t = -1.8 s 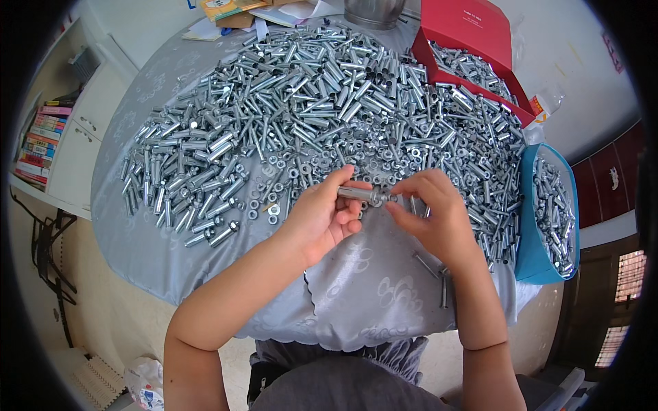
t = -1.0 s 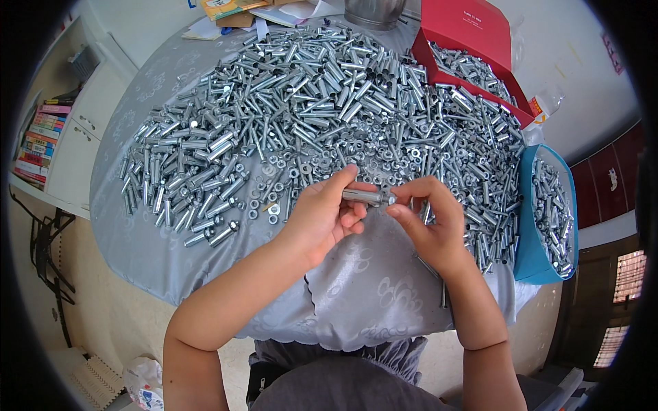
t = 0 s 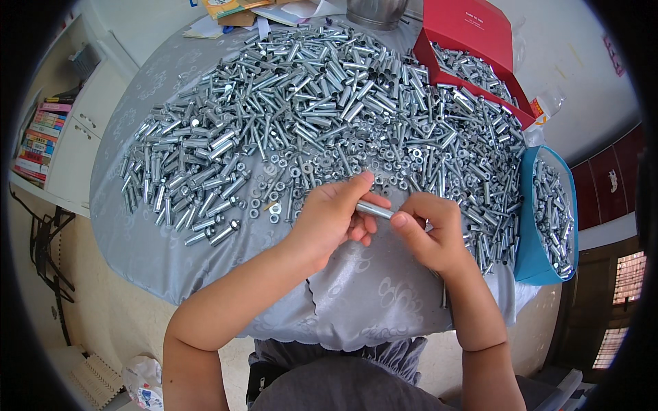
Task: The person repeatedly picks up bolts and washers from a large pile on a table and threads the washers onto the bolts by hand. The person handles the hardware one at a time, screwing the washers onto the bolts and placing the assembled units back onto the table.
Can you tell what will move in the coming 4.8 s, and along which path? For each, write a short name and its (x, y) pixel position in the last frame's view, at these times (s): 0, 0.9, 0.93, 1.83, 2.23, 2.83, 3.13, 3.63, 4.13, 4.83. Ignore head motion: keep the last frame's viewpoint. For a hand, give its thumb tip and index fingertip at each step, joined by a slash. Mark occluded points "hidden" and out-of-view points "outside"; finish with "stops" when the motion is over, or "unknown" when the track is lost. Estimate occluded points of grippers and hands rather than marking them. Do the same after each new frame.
steel sleeve anchor bolt: (374, 210) (373, 209) (374, 209) (369, 203) (372, 205) (375, 208) (372, 209) (377, 224) (381, 216) (383, 241)
left hand: (367, 173)/(384, 206) (367, 171)/(380, 204) (367, 171)/(381, 205) (361, 169)/(377, 200) (363, 172)/(378, 201) (368, 171)/(378, 205) (363, 171)/(373, 205) (394, 227)/(365, 226) (382, 202)/(353, 232) (384, 226)/(363, 241)
right hand: (390, 216)/(406, 228) (395, 219)/(408, 226) (397, 216)/(408, 225) (392, 221)/(410, 224) (395, 213)/(406, 216) (392, 220)/(399, 224) (391, 218)/(397, 240) (403, 203)/(407, 238) (395, 215)/(389, 229) (399, 213)/(400, 249)

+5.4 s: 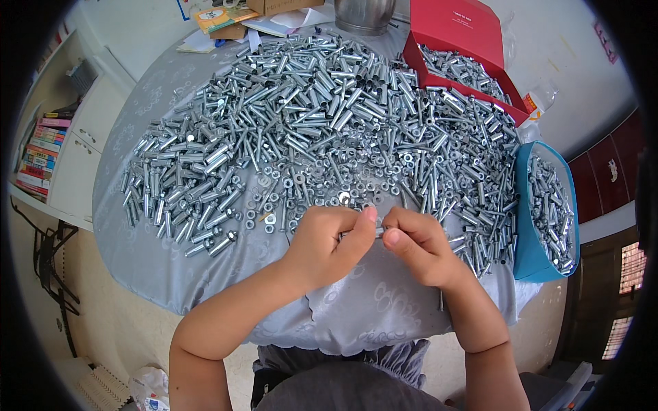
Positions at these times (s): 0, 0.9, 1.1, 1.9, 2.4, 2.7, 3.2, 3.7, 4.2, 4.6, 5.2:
steel sleeve anchor bolt: (372, 233) (374, 220) (328, 148) hidden hidden hidden hidden hidden hidden hidden hidden
steel bolt: hidden hidden hidden hidden hidden (320, 150) (313, 141) (326, 141) (353, 178) (358, 184) (383, 198)
steel sleeve tube: hidden hidden hidden hidden hidden hidden (346, 122) (378, 180) (375, 203) (376, 209) (390, 203)
left hand: (373, 215)/(351, 246) (371, 212)/(353, 227) (315, 149)/(325, 180) (248, 119)/(250, 122) (316, 154)/(316, 144) (320, 157)/(315, 150) (319, 145)/(316, 139) (328, 150)/(318, 122) (356, 180)/(348, 159) (361, 190)/(355, 169) (370, 211)/(378, 189)
right hand: (386, 238)/(388, 245) (390, 206)/(396, 241) (417, 181)/(416, 209) (449, 162)/(447, 183) (422, 173)/(420, 193) (387, 189)/(385, 180) (359, 133)/(348, 116) (378, 191)/(379, 173) (380, 221)/(383, 203) (378, 223)/(379, 205) (388, 211)/(394, 190)

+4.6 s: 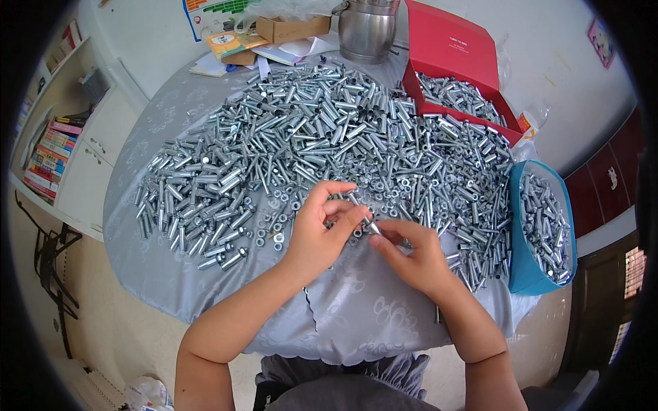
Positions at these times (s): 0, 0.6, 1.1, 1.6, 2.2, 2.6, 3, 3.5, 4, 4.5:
steel bolt: (359, 207) (381, 219) (371, 200) (365, 194) (377, 210) (380, 217) (381, 220) (370, 238) (328, 198) (319, 188)
steel sleeve tube: (375, 229) (388, 224) (373, 200) (367, 193) (379, 210) (382, 217) (383, 220) (372, 239) (328, 198) (319, 188)
flat steel washer: hidden hidden hidden hidden (404, 213) (397, 218) (397, 221) (368, 209) (339, 196) (330, 186)
left hand: (362, 212)/(357, 193) (370, 231)/(377, 211) (357, 202)/(362, 194) (351, 196)/(356, 189) (362, 212)/(366, 204) (364, 216)/(370, 210) (366, 218)/(371, 213) (371, 215)/(364, 245) (328, 178)/(317, 212) (318, 167)/(309, 204)
right hand: (377, 241)/(378, 226) (386, 230)/(392, 212) (401, 219)/(404, 208) (388, 232)/(388, 221) (409, 211)/(407, 207) (408, 214)/(404, 209) (401, 220)/(401, 222) (378, 252)/(386, 249) (392, 227)/(397, 219) (379, 231)/(377, 218)

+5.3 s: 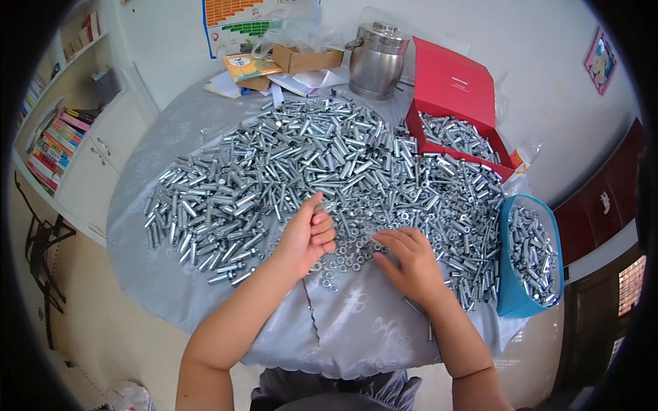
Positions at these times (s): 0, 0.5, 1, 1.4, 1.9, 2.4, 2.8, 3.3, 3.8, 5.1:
steel bolt: (318, 209) (319, 208) (320, 206) (327, 211) (368, 254) (371, 264) (370, 262) (362, 252) (354, 246) (369, 255)
steel sleeve tube: (318, 209) (319, 208) (320, 206) (327, 211) (368, 254) (371, 264) (370, 262) (362, 252) (354, 246) (369, 255)
flat steel washer: hidden hidden hidden hidden (379, 257) (381, 268) (379, 264) (373, 257) (365, 247) (377, 257)
left hand: (320, 193)/(311, 224) (320, 193)/(312, 222) (323, 193)/(313, 221) (331, 199)/(320, 226) (370, 233)/(352, 261) (373, 242)/(360, 269) (372, 242)/(359, 270) (366, 234)/(350, 262) (357, 229)/(343, 255) (367, 236)/(355, 264)
right hand: (382, 257)/(381, 238) (382, 247)/(377, 229) (377, 232)/(377, 228) (377, 231)/(378, 228) (391, 265)/(394, 263) (390, 276)/(391, 273) (388, 272)/(394, 262) (399, 262)/(404, 252) (380, 265)/(373, 251) (384, 270)/(391, 255)

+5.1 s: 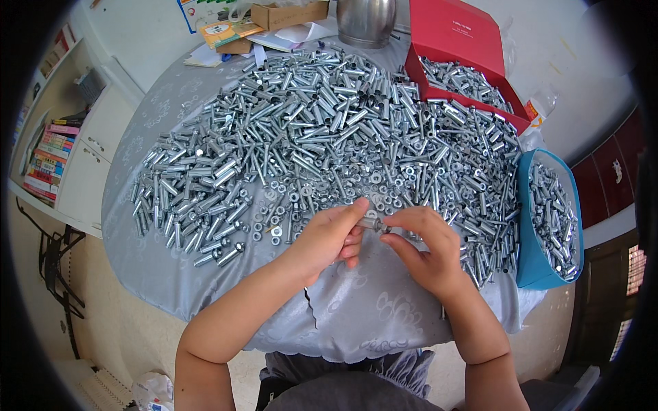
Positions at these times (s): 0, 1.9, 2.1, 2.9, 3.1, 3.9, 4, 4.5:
steel bolt: (367, 222) (375, 237) (378, 243) (379, 243) (378, 244) (374, 236) (375, 236) (378, 242)
steel sleeve tube: (367, 222) (375, 237) (378, 243) (379, 243) (378, 244) (374, 236) (375, 236) (378, 242)
flat steel washer: (377, 224) (387, 243) hidden hidden hidden hidden hidden hidden
steel hex nut: (385, 227) (393, 246) (394, 250) (393, 250) (394, 251) (391, 240) (391, 242) (392, 249)
left hand: (363, 198)/(351, 233) (372, 210)/(371, 244) (376, 215)/(372, 248) (377, 217)/(379, 246) (378, 218)/(379, 246) (371, 211)/(366, 246) stops
right hand: (386, 240)/(393, 221) (387, 251)/(393, 233) (389, 250)/(394, 236) (392, 243)/(385, 243) (393, 238)/(383, 245) (383, 248)/(396, 236) (384, 248)/(394, 239) (378, 257)/(389, 247)

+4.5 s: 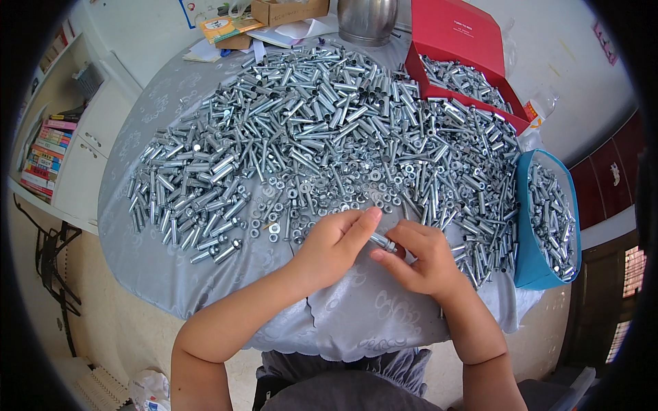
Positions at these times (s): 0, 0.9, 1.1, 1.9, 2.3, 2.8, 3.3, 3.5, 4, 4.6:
steel bolt: (377, 239) (376, 235) (376, 233) (379, 238) (379, 243) (349, 187) hidden hidden hidden hidden
steel sleeve tube: (377, 239) (376, 235) (376, 233) (382, 238) (381, 243) (349, 187) hidden hidden hidden hidden
left hand: (373, 213)/(364, 246) (373, 216)/(367, 238) (371, 210)/(367, 240) (376, 234)/(357, 237) (379, 246)/(357, 242) (327, 177)/(334, 202) (181, 136)/(197, 142) (195, 130)/(210, 138) (312, 166)/(317, 151) (312, 169)/(314, 154)
right hand: (378, 255)/(388, 244) (379, 251)/(391, 234) (383, 246)/(390, 234) (395, 222)/(401, 254) (393, 225)/(404, 257) (416, 216)/(411, 241) (429, 201)/(427, 214) (429, 200)/(426, 214) (403, 209)/(401, 180) (400, 208)/(396, 185)

